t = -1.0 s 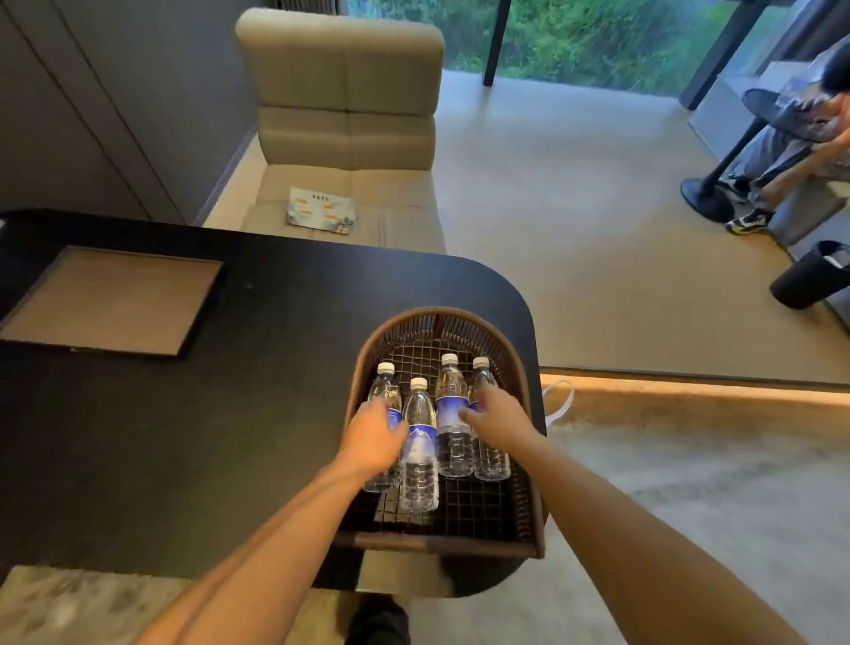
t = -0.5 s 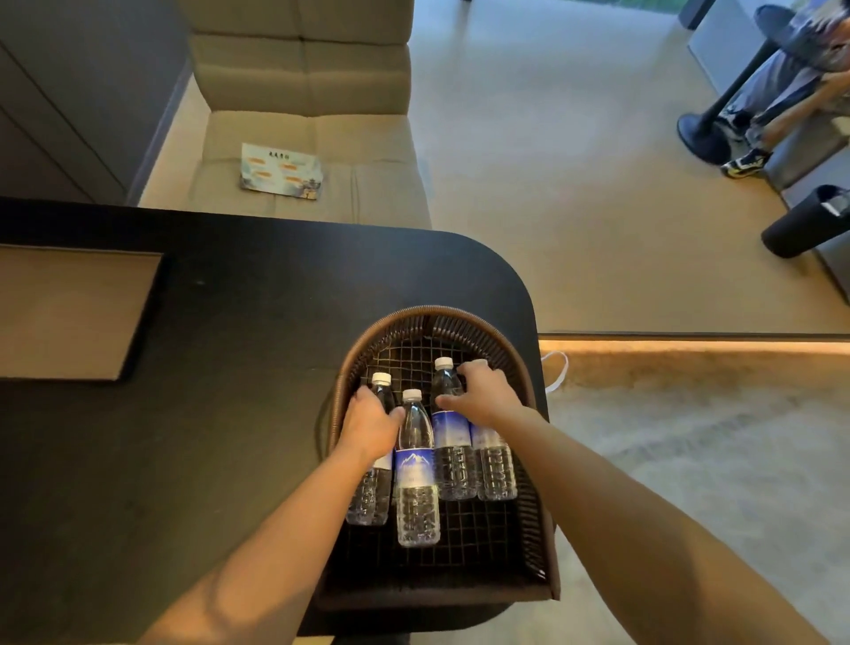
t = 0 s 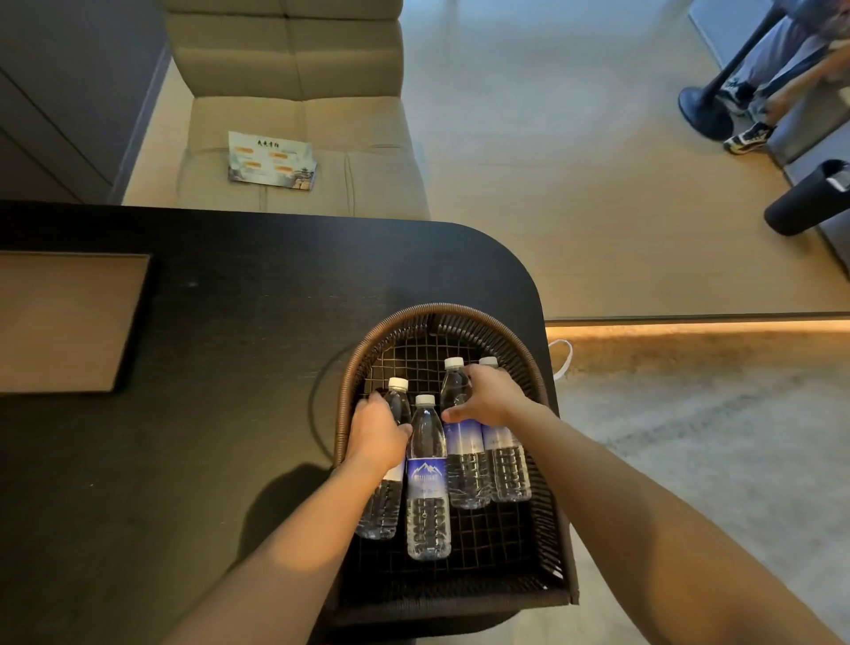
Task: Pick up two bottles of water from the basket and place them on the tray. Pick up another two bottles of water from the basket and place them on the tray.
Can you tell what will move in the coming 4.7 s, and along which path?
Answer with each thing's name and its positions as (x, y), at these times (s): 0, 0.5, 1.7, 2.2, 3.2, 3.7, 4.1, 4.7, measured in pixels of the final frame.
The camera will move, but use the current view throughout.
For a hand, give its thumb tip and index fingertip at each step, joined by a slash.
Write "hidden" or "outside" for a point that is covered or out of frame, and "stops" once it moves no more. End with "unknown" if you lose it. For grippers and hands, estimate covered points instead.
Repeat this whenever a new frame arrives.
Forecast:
clear water bottle with blue label: (386, 460) (399, 483) (58, 568) outside outside outside outside outside
clear water bottle with blue label: (464, 435) (472, 459) (182, 542) outside outside stops
left hand: (408, 423)/(383, 402) (422, 468)/(413, 437) (52, 600)/outside outside outside outside outside (46, 455)/(49, 422)
right hand: (440, 415)/(457, 384) (457, 458)/(471, 400) (136, 576)/(127, 492) outside outside outside outside (129, 420)/(162, 386)

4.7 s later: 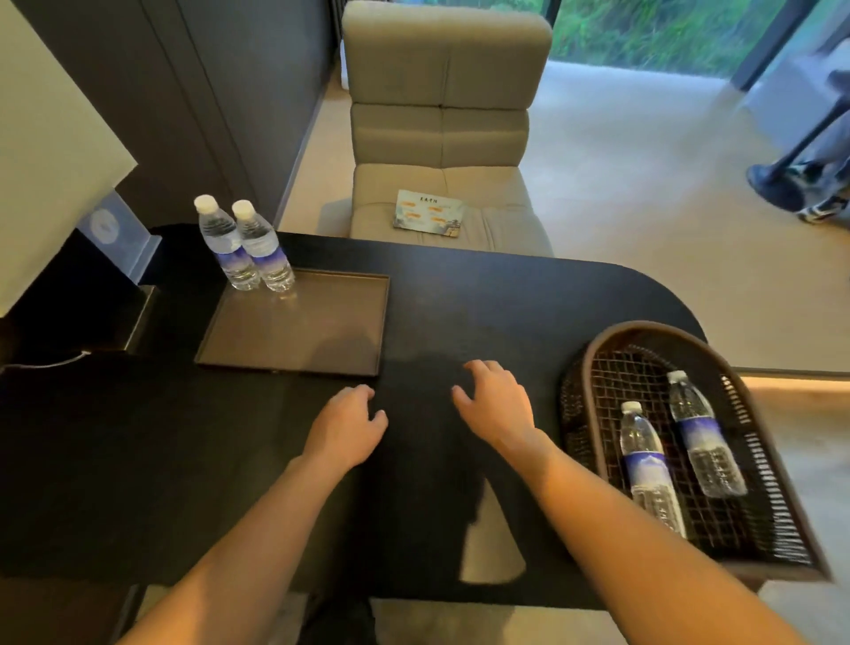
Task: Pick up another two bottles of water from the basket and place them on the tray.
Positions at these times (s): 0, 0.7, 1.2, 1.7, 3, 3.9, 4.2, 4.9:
clear water bottle with blue label: (649, 472) (649, 472) (642, 473) (636, 464) (517, 439) (199, 287) (203, 275) (213, 268)
clear water bottle with blue label: (703, 435) (703, 435) (695, 427) (662, 436) (589, 427) (272, 294) (266, 282) (262, 278)
left hand: (383, 409)/(371, 387) (655, 497)/(638, 465) (671, 450)/(620, 426) (660, 445)/(628, 430) (547, 454)/(503, 397) (213, 289)/(181, 259) (217, 281)/(190, 252) (227, 286)/(190, 250)
right hand: (454, 384)/(465, 363) (740, 504)/(745, 494) (698, 434)/(705, 423) (653, 420)/(675, 416) (579, 456)/(615, 407) (249, 303)/(269, 271) (243, 292)/(264, 260) (244, 298)/(274, 267)

